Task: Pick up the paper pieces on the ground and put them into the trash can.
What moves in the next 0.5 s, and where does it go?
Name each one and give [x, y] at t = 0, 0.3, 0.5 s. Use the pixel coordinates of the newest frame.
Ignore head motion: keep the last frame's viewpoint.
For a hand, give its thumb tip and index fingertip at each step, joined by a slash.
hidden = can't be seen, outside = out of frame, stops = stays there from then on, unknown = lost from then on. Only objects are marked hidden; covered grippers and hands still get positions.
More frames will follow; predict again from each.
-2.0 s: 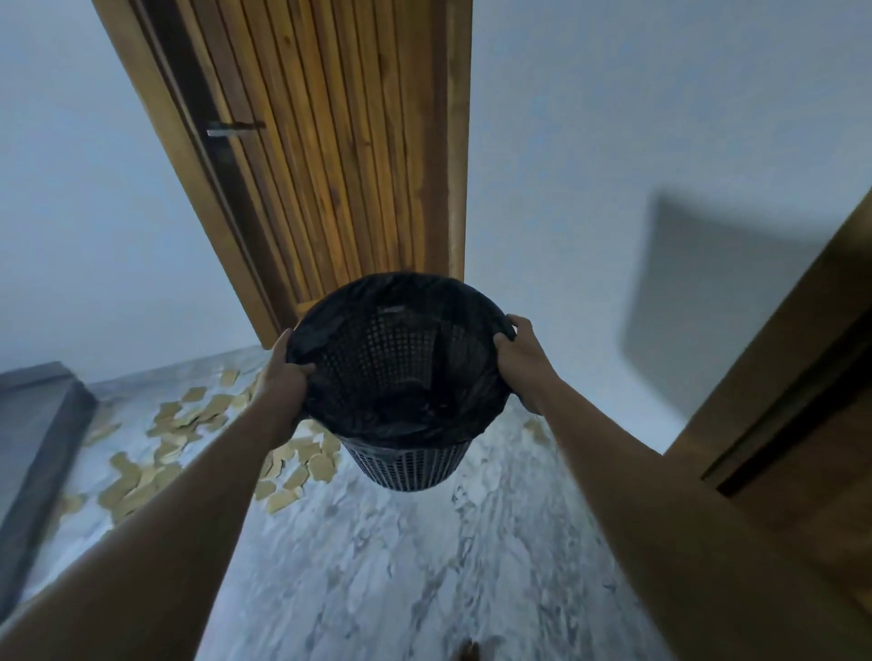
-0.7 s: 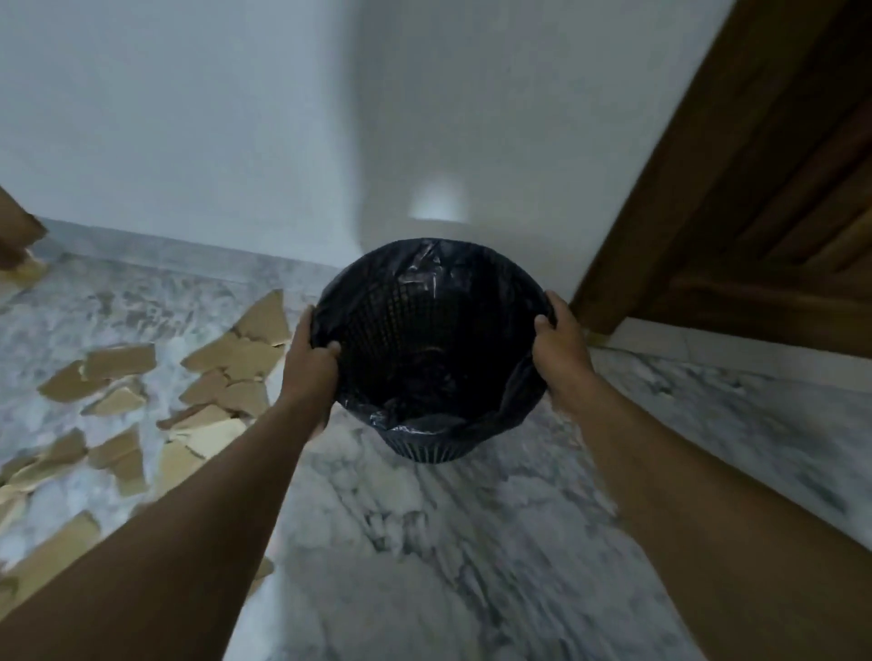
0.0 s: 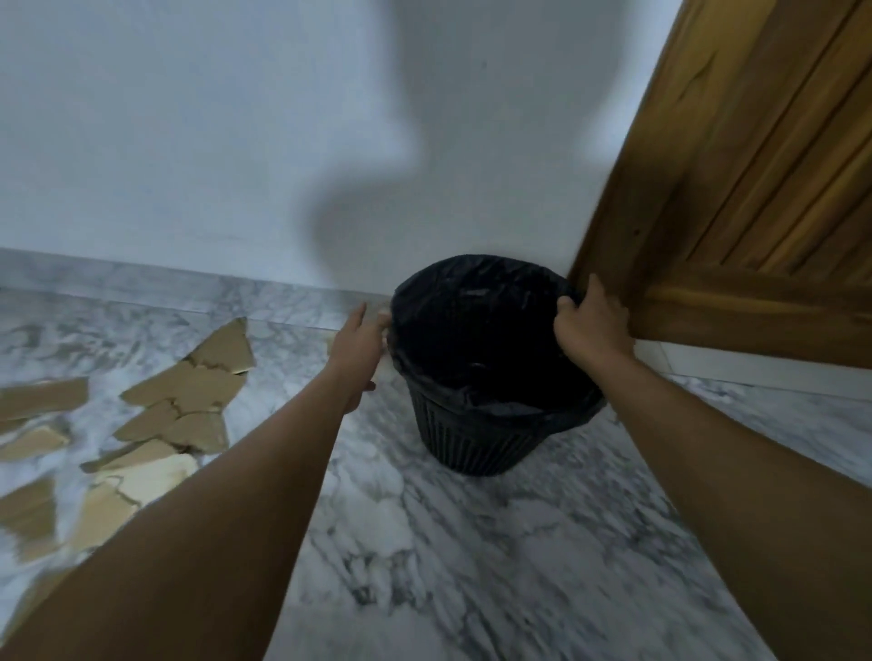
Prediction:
left hand: [385, 313]/[364, 301] [235, 351]/[237, 339] [170, 402]/[150, 391]
right hand: [568, 295]/[598, 275] [391, 253]/[410, 228] [292, 303]/[297, 287]

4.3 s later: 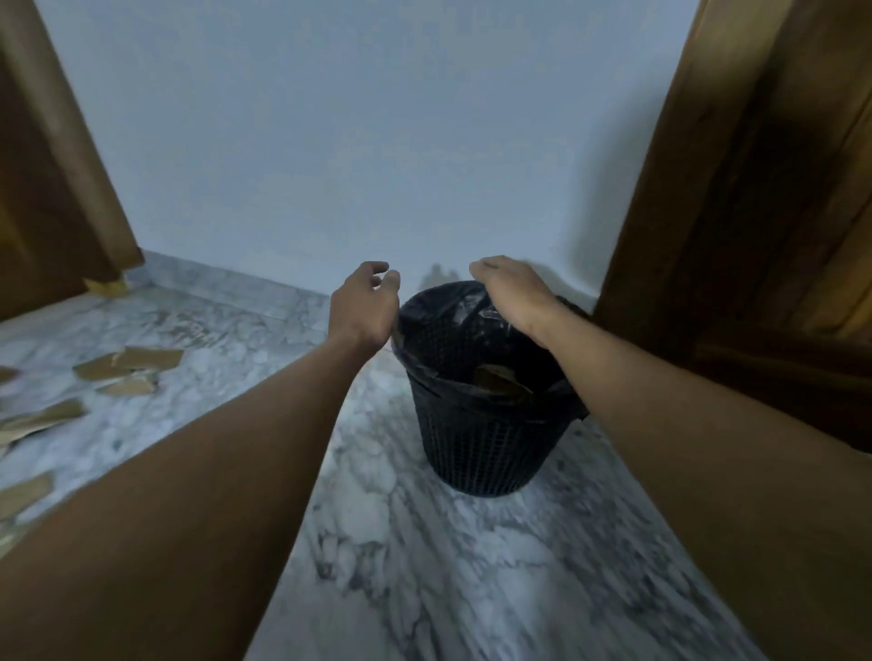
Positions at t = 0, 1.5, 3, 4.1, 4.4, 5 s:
bunch of torn cardboard pieces: hidden outside [90, 398] [492, 379] hidden hidden
left hand: [389, 269]/[387, 265] outside [37, 374]/[23, 350] [435, 295]/[439, 279] [298, 315]/[304, 303] outside
right hand: [472, 262]/[474, 262] [3, 498]/[49, 470] [120, 368]/[171, 334] [525, 293]/[512, 292] [391, 286]/[399, 264] outside/[47, 523]

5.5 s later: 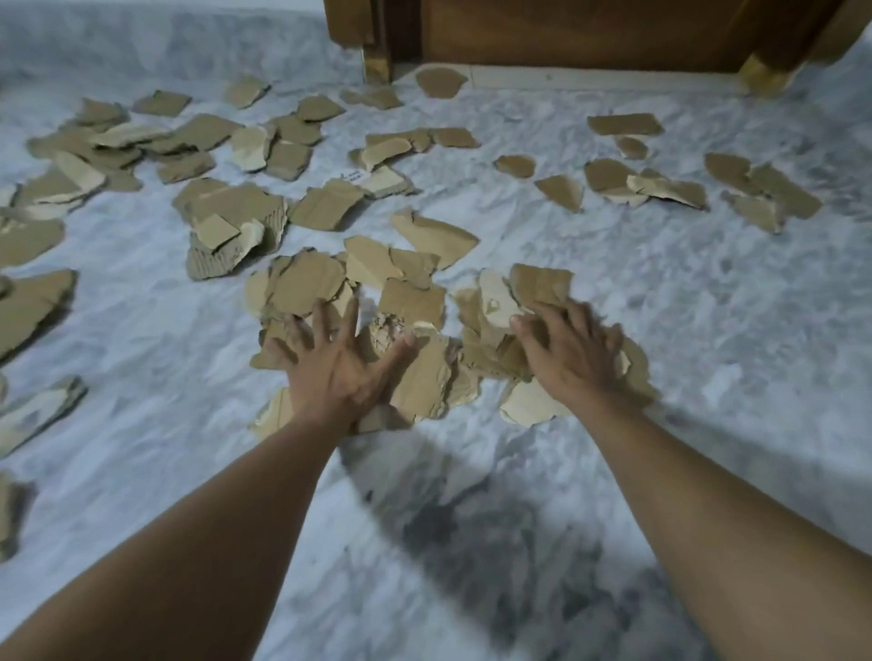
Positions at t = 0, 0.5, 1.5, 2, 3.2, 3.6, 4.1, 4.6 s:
black lined mesh trash can: outside outside outside outside outside outside outside [856, 351]
bunch of torn cardboard pieces: [429, 341] [416, 330] [606, 288] outside outside stops
left hand: [411, 338]/[354, 293] [384, 302]/[332, 282] [699, 183]/[732, 236] unknown
right hand: [516, 317]/[528, 307] [451, 291]/[482, 273] [718, 248]/[671, 254] unknown

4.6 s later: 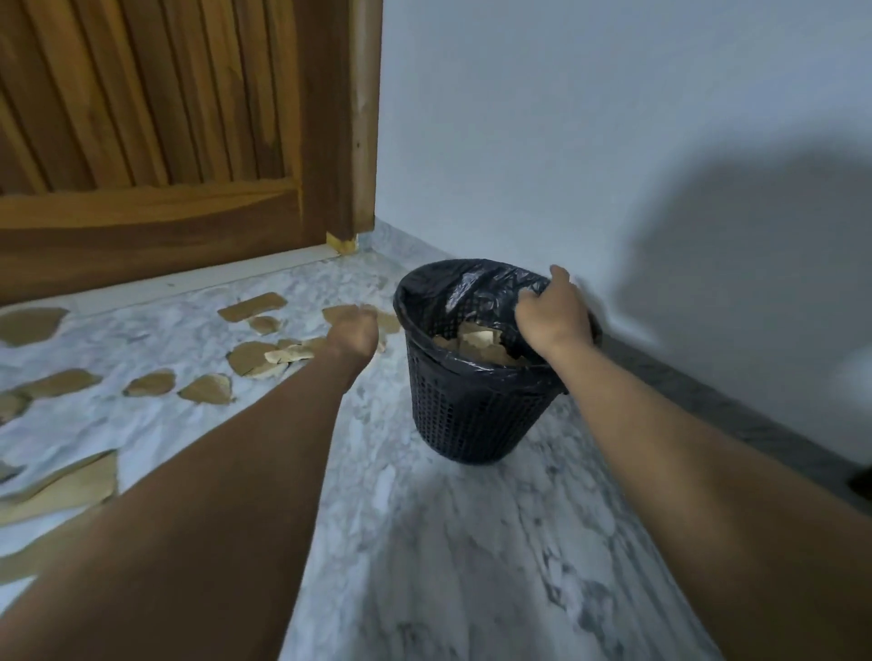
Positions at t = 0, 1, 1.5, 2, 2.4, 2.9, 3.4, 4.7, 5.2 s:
bunch of torn cardboard pieces: hidden outside [35, 643] outside outside [54, 659] outside outside [185, 462]
left hand: [366, 311]/[355, 310] outside outside outside outside outside outside outside [159, 496]/[130, 448]
right hand: [523, 291]/[551, 268] [103, 655]/[128, 553] [63, 640]/[81, 556] outside/[58, 426] outside outside [102, 632]/[128, 568] outside/[164, 617] [180, 473]/[218, 412]

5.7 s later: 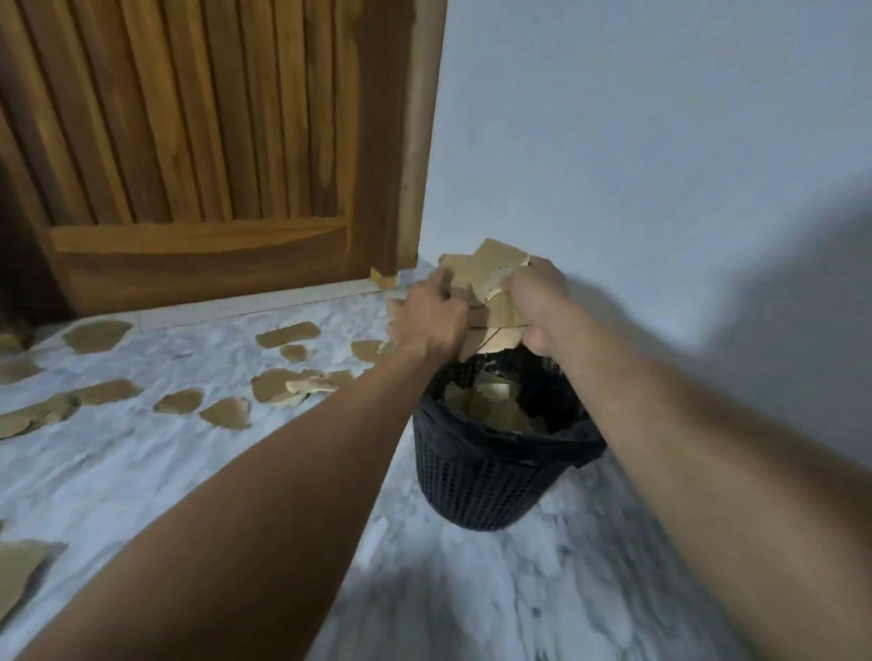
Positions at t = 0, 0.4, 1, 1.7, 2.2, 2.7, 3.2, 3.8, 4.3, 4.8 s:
bunch of torn cardboard pieces: [484, 293] [518, 400] hidden hidden hidden hidden hidden hidden hidden hidden
small bunch of brown and white cardboard scraps: outside outside outside outside outside outside outside outside [296, 299] [507, 351]
flat torn brown cardboard piece: outside outside outside outside [25, 512] [64, 523] [92, 550] [169, 514] [423, 264] [563, 359]
left hand: [459, 280]/[452, 270] [451, 328]/[449, 312] outside outside outside [29, 557]/outside [30, 610]/outside [27, 588]/outside [316, 285]/[262, 288] [515, 300]/[460, 289]
right hand: [508, 284]/[495, 268] [547, 322]/[543, 326] [221, 536]/[256, 482] outside [37, 530]/[67, 462] [56, 547]/[117, 486] [96, 568]/[139, 507] [184, 514]/[206, 469] [421, 266]/[447, 226] [587, 311]/[586, 318]

